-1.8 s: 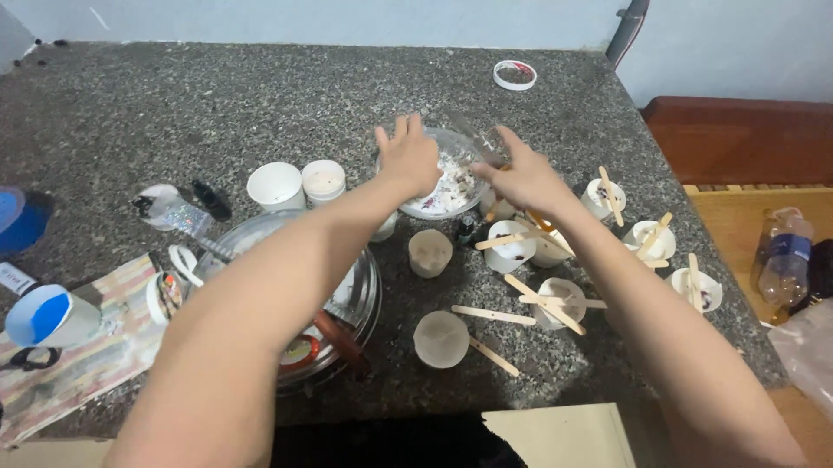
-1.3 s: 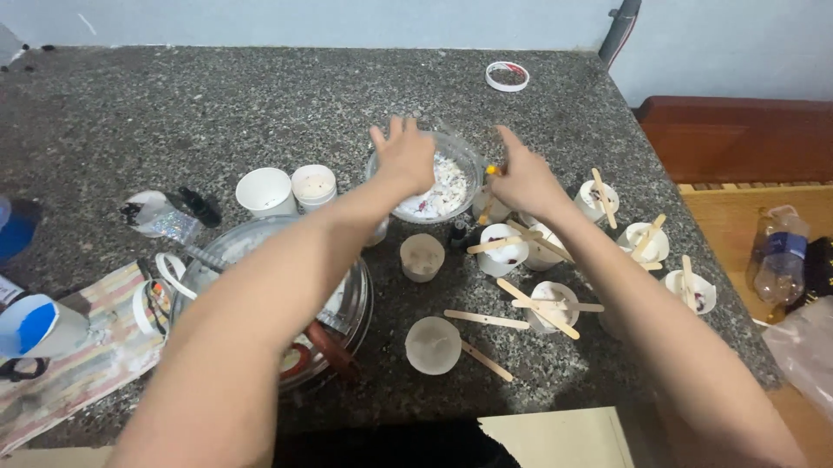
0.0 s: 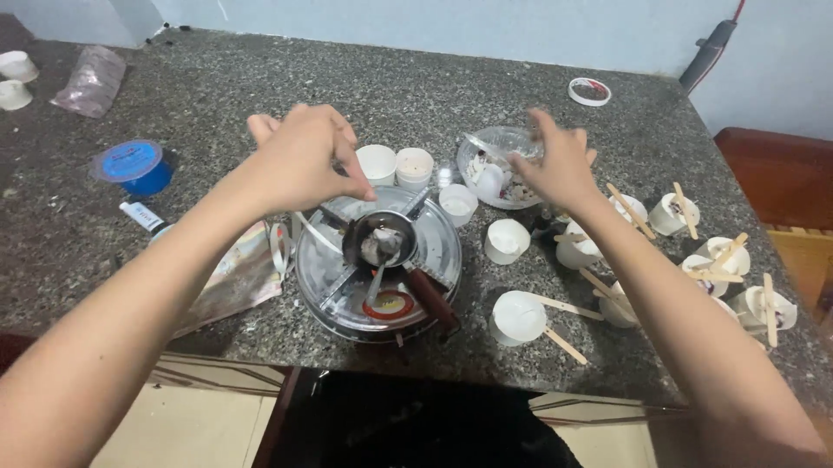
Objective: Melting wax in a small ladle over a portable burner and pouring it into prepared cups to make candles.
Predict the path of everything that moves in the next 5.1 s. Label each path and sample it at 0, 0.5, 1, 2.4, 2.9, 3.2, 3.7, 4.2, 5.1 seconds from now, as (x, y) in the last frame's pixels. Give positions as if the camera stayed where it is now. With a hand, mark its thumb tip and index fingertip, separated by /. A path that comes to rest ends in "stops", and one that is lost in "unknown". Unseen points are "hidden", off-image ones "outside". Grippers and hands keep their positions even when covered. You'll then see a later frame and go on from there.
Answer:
striped cloth: (234, 279) (234, 279) (221, 258) (224, 257) (217, 259) (219, 259) (219, 258) (209, 251) (231, 258)
left hand: (369, 196)/(358, 193) (129, 344)/(129, 328) (138, 330)/(136, 315) (158, 320)/(160, 316) (157, 321)/(143, 323) (156, 343)/(135, 327) (165, 326)/(138, 328) (156, 269)/(148, 256) (132, 268)/(144, 253)
right hand: (513, 157)/(529, 112) (200, 435)/(191, 398) (159, 331)/(159, 295) (200, 316)/(192, 315) (206, 311)/(201, 316) (174, 305)/(193, 297) (178, 313)/(200, 309) (163, 292)/(180, 266) (161, 268)/(151, 242)

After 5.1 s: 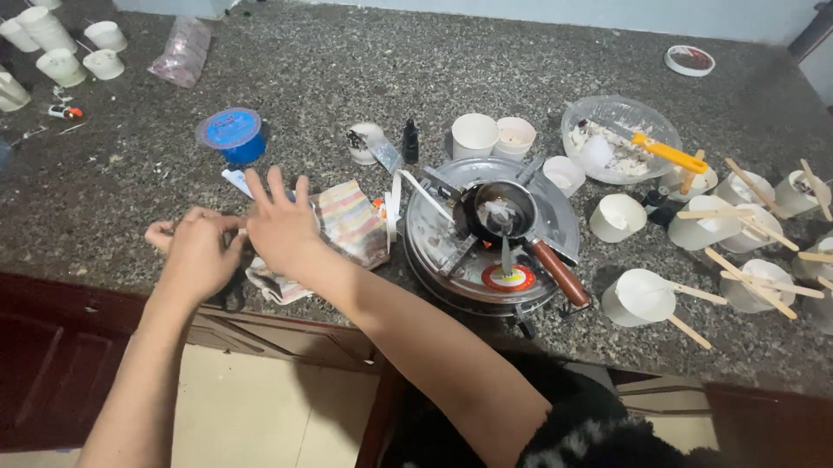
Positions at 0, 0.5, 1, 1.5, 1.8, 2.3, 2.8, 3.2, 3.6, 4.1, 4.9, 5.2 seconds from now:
metal spoon: (505, 250) (505, 250) (505, 250) (505, 250) (500, 232) (492, 220) (493, 227) (496, 203) (491, 215) (496, 220) (494, 206) (493, 201)
striped cloth: (332, 231) (336, 232) (377, 250) stops
left hand: (242, 238)/(250, 223) (235, 234)/(236, 239) (255, 193)/(251, 239) (511, 301)/(512, 264) (509, 255)/(511, 244) (484, 200)/(494, 210) (484, 210)/(496, 218) (499, 200)/(507, 204) (485, 199)/(489, 214) (496, 201)/(493, 223) (509, 202)/(503, 217) (484, 186)/(503, 197)
right hand: (269, 238)/(258, 213) (262, 241)/(259, 236) (344, 435)/(386, 430) (560, 302)/(591, 277) (555, 290)/(565, 287) (571, 284)/(567, 270) (568, 287)/(564, 275) (571, 285)/(575, 271) (576, 275)/(577, 261) (570, 277)/(568, 266) (571, 275)/(566, 266) (572, 275)/(572, 261)

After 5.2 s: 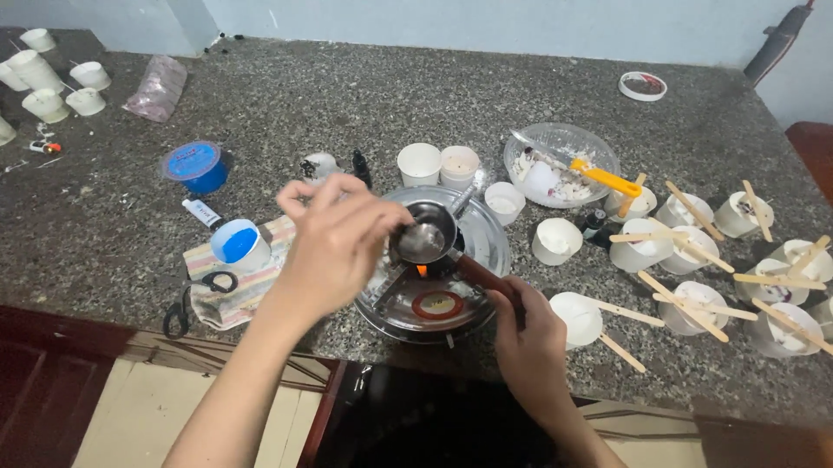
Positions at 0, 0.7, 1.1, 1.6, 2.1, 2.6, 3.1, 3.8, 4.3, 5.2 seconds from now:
metal spoon: (407, 225) (382, 237) (373, 221) (393, 246) (392, 232) (398, 244) (400, 220) (400, 219) (375, 235) (383, 228)
left hand: (385, 212)/(407, 222) (342, 218)/(369, 226) (325, 209)/(356, 218) (355, 232)/(377, 238) (356, 223)/(377, 228) (376, 226)/(390, 236) (381, 209)/(393, 214) (370, 213)/(390, 217) (347, 216)/(369, 222) (341, 221)/(365, 220)

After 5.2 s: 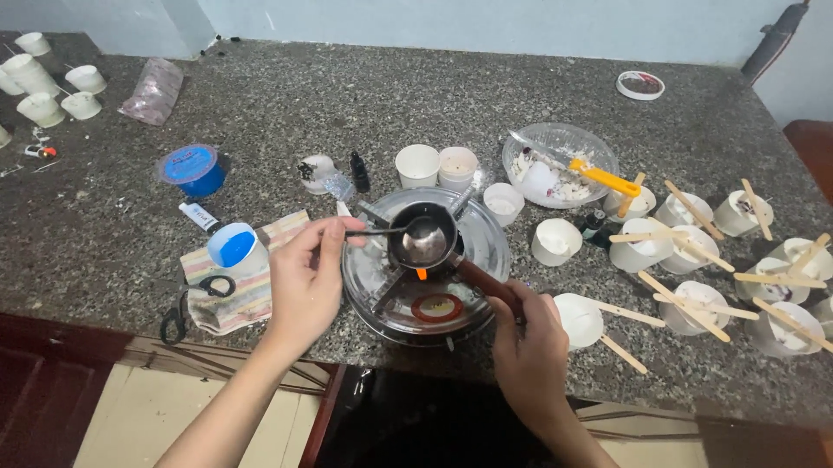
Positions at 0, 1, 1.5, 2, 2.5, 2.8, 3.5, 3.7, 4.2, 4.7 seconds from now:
metal spoon: (380, 231) (374, 226) (384, 245) (373, 227) (373, 246) (378, 253) (380, 233) (368, 243) (369, 229) (374, 229)
left hand: (338, 225)/(362, 223) (330, 223)/(357, 221) (334, 226)/(364, 234) (332, 229)/(356, 224) (333, 233)/(356, 237) (329, 237)/(359, 241) (351, 218)/(373, 228) (334, 213)/(359, 231) (311, 212)/(343, 224) (337, 218)/(360, 219)

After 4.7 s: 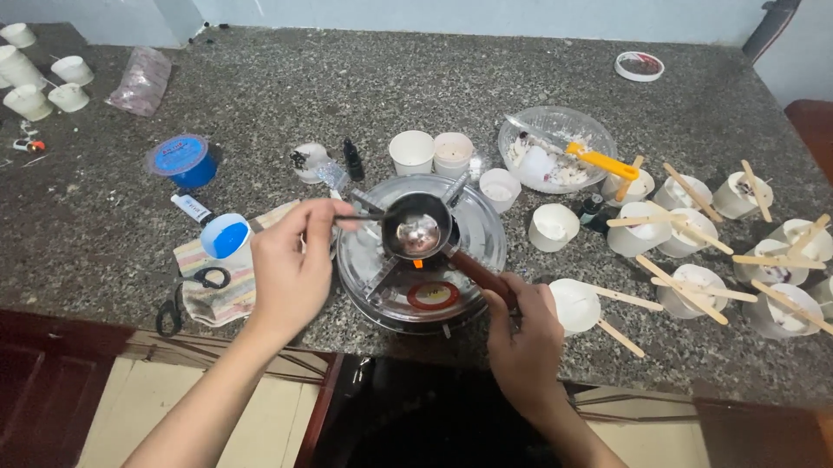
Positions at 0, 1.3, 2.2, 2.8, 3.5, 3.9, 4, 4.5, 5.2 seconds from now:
small metal ladle pot with wooden handle: (418, 226) (428, 225) (425, 229) (429, 228) (425, 224) (446, 220) (471, 221) (576, 224) (644, 245)
metal spoon: (366, 217) (412, 233) (415, 227) (417, 217) (373, 225) (387, 205) (408, 202) (559, 222) (640, 245)
left hand: (328, 206)/(352, 207) (398, 216)/(420, 231) (394, 216)/(410, 221) (407, 226)/(406, 225) (318, 196)/(353, 213) (325, 183)/(360, 196) (355, 186)/(386, 191) (530, 219)/(546, 214) (608, 233)/(632, 234)
right hand: (491, 294)/(500, 275) (502, 289)/(507, 276) (509, 284)/(504, 272) (504, 291)/(511, 273) (512, 286)/(513, 273) (539, 285)/(535, 272) (566, 282)/(540, 271) (688, 301)/(682, 286) (745, 336)/(741, 318)

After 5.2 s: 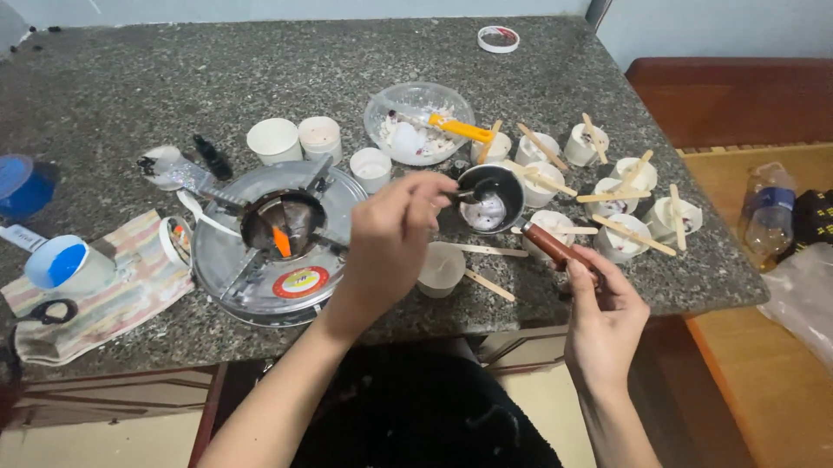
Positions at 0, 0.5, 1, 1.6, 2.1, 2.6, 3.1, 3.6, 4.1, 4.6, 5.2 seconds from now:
small metal ladle pot with wooden handle: (489, 199) (485, 207) (485, 210) (487, 209) (473, 207) (380, 204) (334, 195) (408, 182) (459, 169) (463, 172) (437, 174)
metal spoon: (456, 195) (448, 216) (443, 221) (448, 222) (434, 220) (350, 207) (300, 206) (347, 216) (388, 260) (414, 272) (384, 257)
left hand: (423, 189)/(450, 187) (407, 207)/(437, 214) (407, 222)/(434, 218) (401, 223)/(430, 221) (380, 216)/(412, 218) (283, 205)/(316, 204) (232, 215)/(266, 206) (283, 221)/(314, 217) (334, 261)/(361, 259) (388, 292)/(401, 282) (314, 256)/(347, 258)
right hand: (574, 264)/(573, 250) (573, 274)/(584, 256) (572, 276)/(573, 259) (573, 277)/(576, 260) (565, 272)/(565, 256) (481, 246)/(483, 228) (440, 216)/(438, 205) (500, 216)/(499, 205) (547, 211)/(545, 201) (552, 216)/(548, 208) (529, 213)/(525, 202)

